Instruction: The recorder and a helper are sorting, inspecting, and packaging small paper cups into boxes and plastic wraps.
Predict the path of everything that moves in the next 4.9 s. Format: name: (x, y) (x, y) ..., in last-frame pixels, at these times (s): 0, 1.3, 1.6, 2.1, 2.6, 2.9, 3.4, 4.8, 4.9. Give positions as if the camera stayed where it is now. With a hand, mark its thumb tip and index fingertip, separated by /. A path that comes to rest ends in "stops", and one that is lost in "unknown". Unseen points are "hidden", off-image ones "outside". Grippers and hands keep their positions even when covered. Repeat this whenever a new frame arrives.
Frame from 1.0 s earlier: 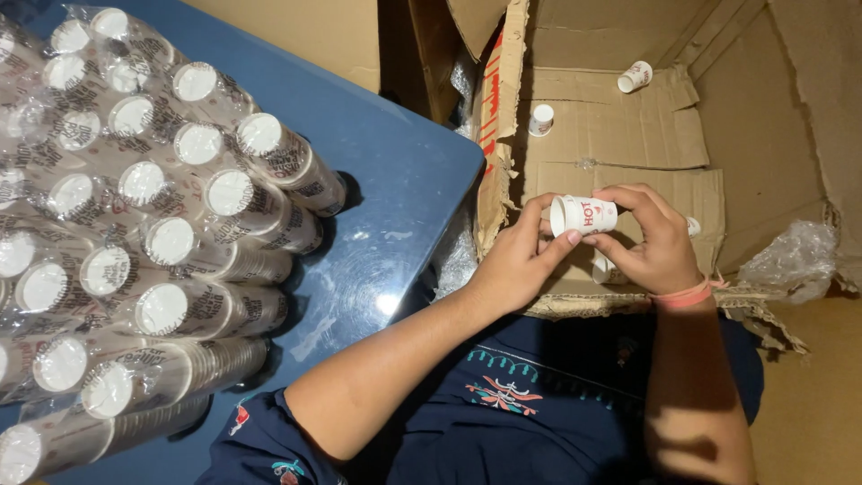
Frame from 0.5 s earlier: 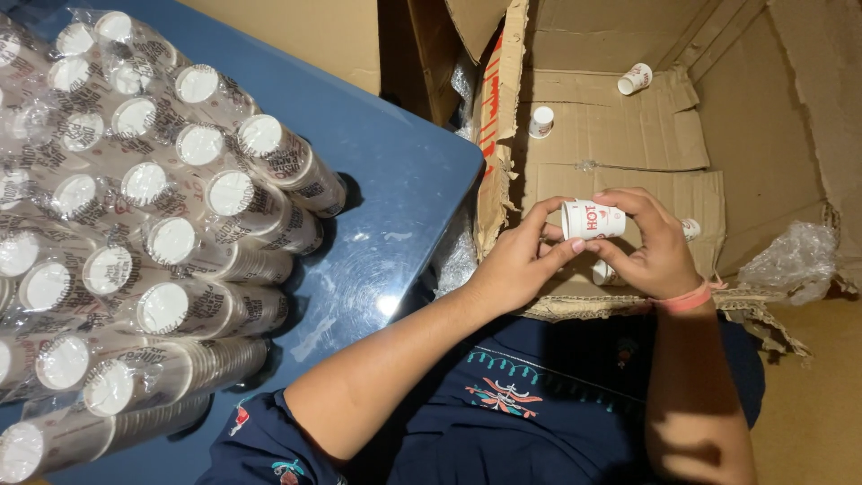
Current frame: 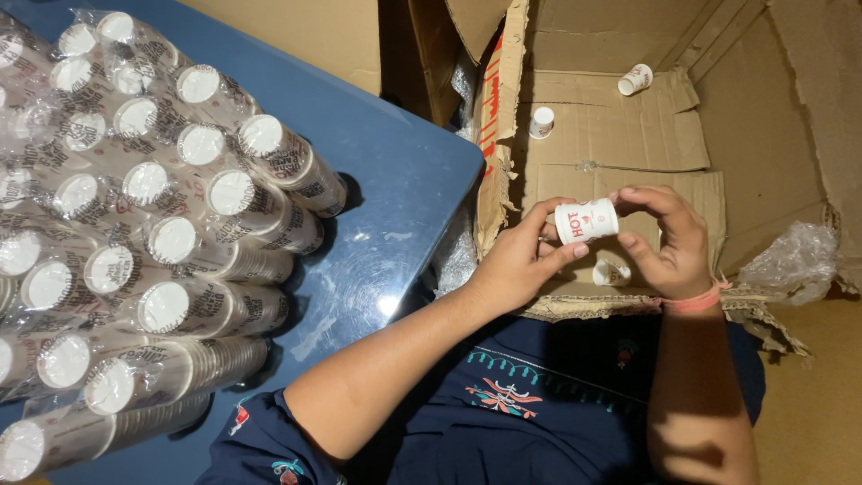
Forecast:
white paper cup with red print: (589, 221) (596, 226) (595, 225) (592, 227) (670, 196) (668, 200) (621, 219) (669, 203) (667, 204)
left hand: (584, 249)/(571, 205) (586, 257)/(573, 215) (587, 258)/(569, 206) (586, 257)/(571, 206) (583, 254)/(561, 215) (584, 255)/(560, 216) (587, 263)/(564, 223) (573, 256)/(564, 215) (573, 260)/(565, 215)
right hand: (606, 236)/(618, 193) (611, 233)/(612, 196) (603, 234)/(609, 197) (599, 236)/(604, 203) (671, 215)/(675, 181) (699, 219)/(716, 184) (629, 235)/(637, 198) (660, 218)/(712, 197) (666, 222)/(717, 196)

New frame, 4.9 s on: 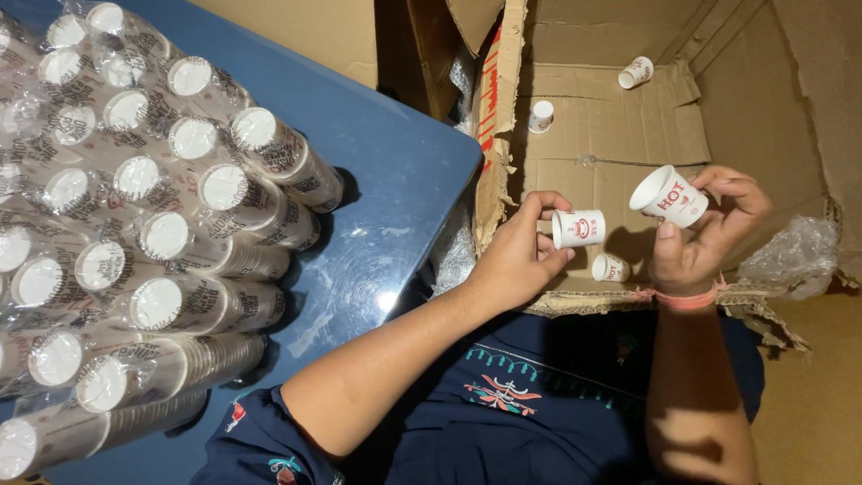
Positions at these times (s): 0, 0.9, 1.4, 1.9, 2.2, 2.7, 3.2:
white paper cup with red print: (669, 197) (611, 220) (609, 219) (607, 227) (597, 230) (593, 233) (657, 241)
white paper cup with red print: (578, 228) (561, 229) (556, 224) (558, 227) (551, 228) (543, 232) (542, 241)
left hand: (573, 254)/(566, 208) (585, 247)/(565, 208) (574, 248)/(565, 186) (585, 256)/(570, 211) (590, 257)/(576, 216) (588, 265)/(587, 203) (580, 257)/(568, 223)
right hand: (668, 215)/(721, 188) (592, 241)/(609, 187) (594, 238)/(607, 217) (584, 249)/(604, 186) (581, 256)/(599, 190) (569, 265)/(608, 194) (602, 255)/(644, 227)

